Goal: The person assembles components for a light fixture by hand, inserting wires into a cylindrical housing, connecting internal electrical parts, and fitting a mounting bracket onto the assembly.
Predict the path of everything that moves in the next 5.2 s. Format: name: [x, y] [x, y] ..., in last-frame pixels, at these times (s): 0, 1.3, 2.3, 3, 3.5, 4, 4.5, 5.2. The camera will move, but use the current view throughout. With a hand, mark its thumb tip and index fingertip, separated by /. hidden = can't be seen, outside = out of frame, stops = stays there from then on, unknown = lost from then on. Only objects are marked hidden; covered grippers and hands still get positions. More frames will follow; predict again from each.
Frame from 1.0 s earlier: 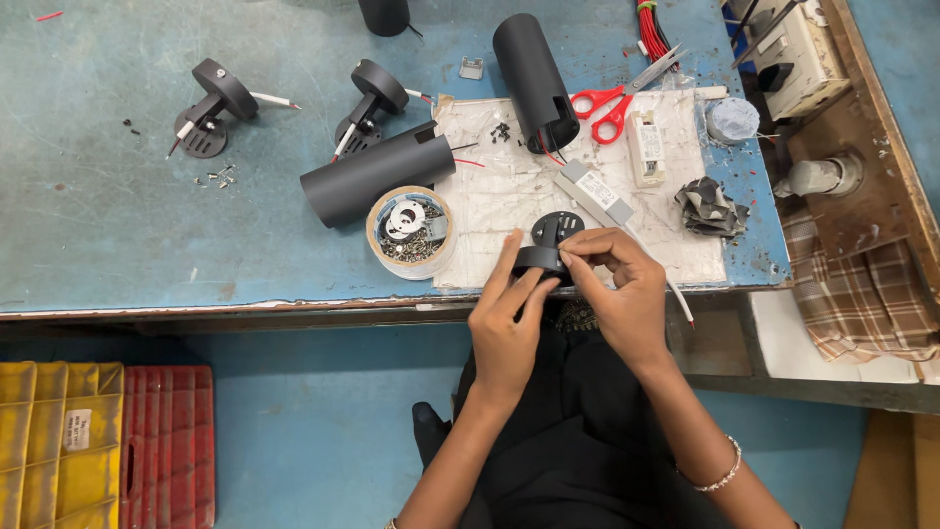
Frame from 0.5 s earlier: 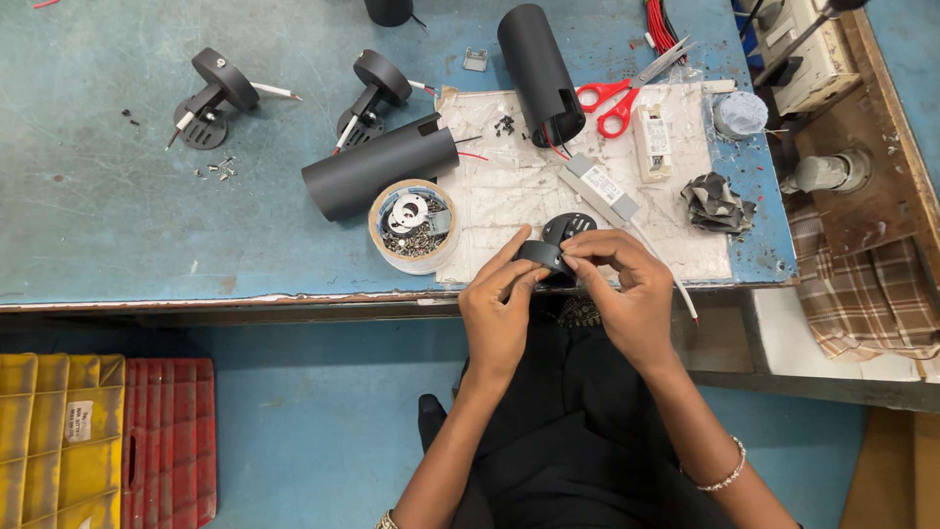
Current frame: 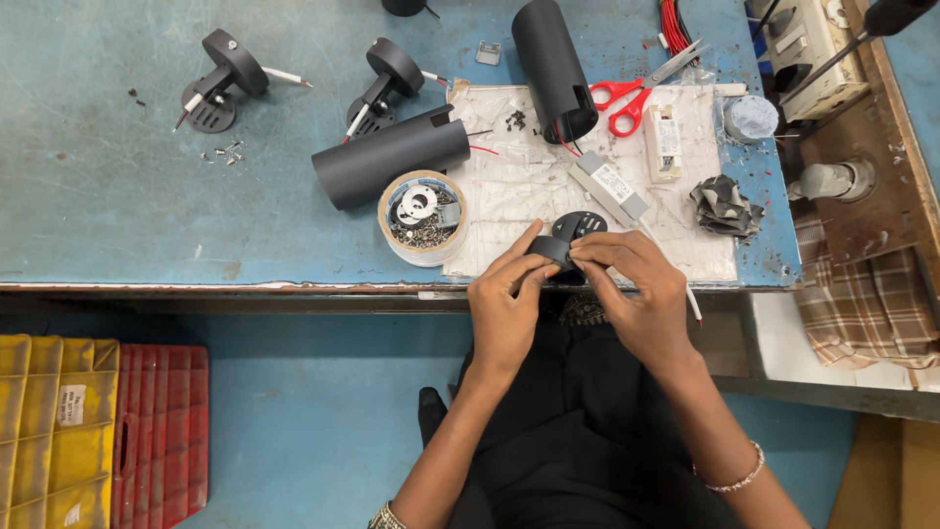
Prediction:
black round mounting bracket: [564, 247] [556, 250] [540, 218] [577, 212] stops
tape-roll container of screws: [423, 217] [423, 217] [423, 217] [456, 246] [566, 367] [589, 387] [593, 403] [608, 420]
left hand: [544, 269]/[551, 257] [547, 270]/[551, 257] [545, 247]/[538, 232] [493, 269]/[409, 231] [620, 405]/[526, 332] [631, 437]/[557, 347] [634, 456]/[556, 352] [641, 483]/[576, 370]
right hand: [584, 263]/[580, 248] [586, 269]/[580, 253] [694, 261]/[696, 245] [527, 266]/[523, 247] [597, 399]/[604, 332] [630, 420]/[588, 381] [651, 427]/[621, 364] [650, 438]/[609, 418]

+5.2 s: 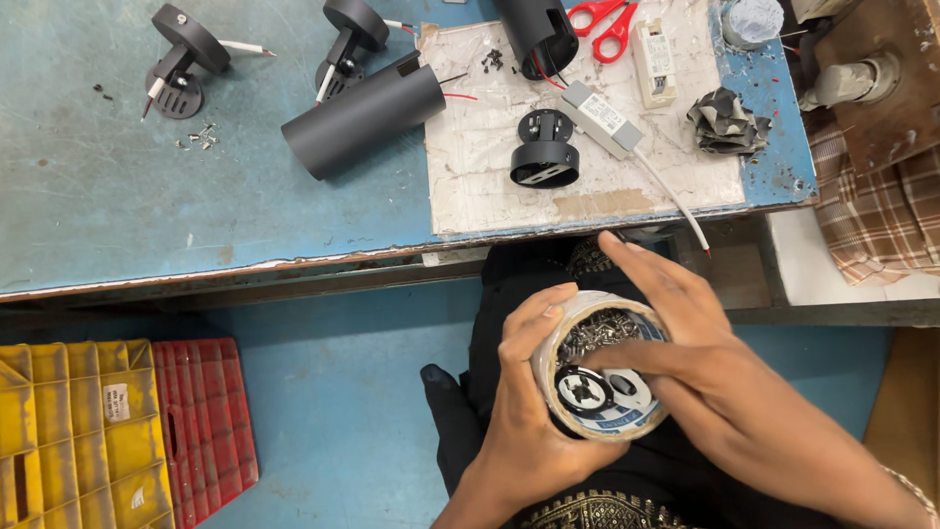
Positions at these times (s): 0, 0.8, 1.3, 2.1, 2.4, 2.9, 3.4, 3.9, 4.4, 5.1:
tape-roll container of screws: [604, 366] [591, 361] [593, 363] [590, 367] [587, 362] [591, 362] [585, 360] [581, 360] [313, 279] [187, 184]
left hand: [640, 425]/[555, 318] [630, 412]/[539, 311] [628, 403]/[535, 322] [644, 415]/[526, 326] [632, 407]/[525, 318] [638, 405]/[538, 321] [626, 406]/[521, 321] [619, 408]/[519, 319] [384, 294]/[244, 271] [245, 176]/[115, 126]
right hand: [642, 378]/[597, 363] [669, 378]/[622, 337] [643, 392]/[622, 330] [598, 425]/[568, 363] [676, 379]/[645, 353] [590, 381]/[592, 321] [699, 373]/[664, 350] [679, 392]/[642, 379] [654, 281]/[640, 252] [626, 162]/[643, 121]

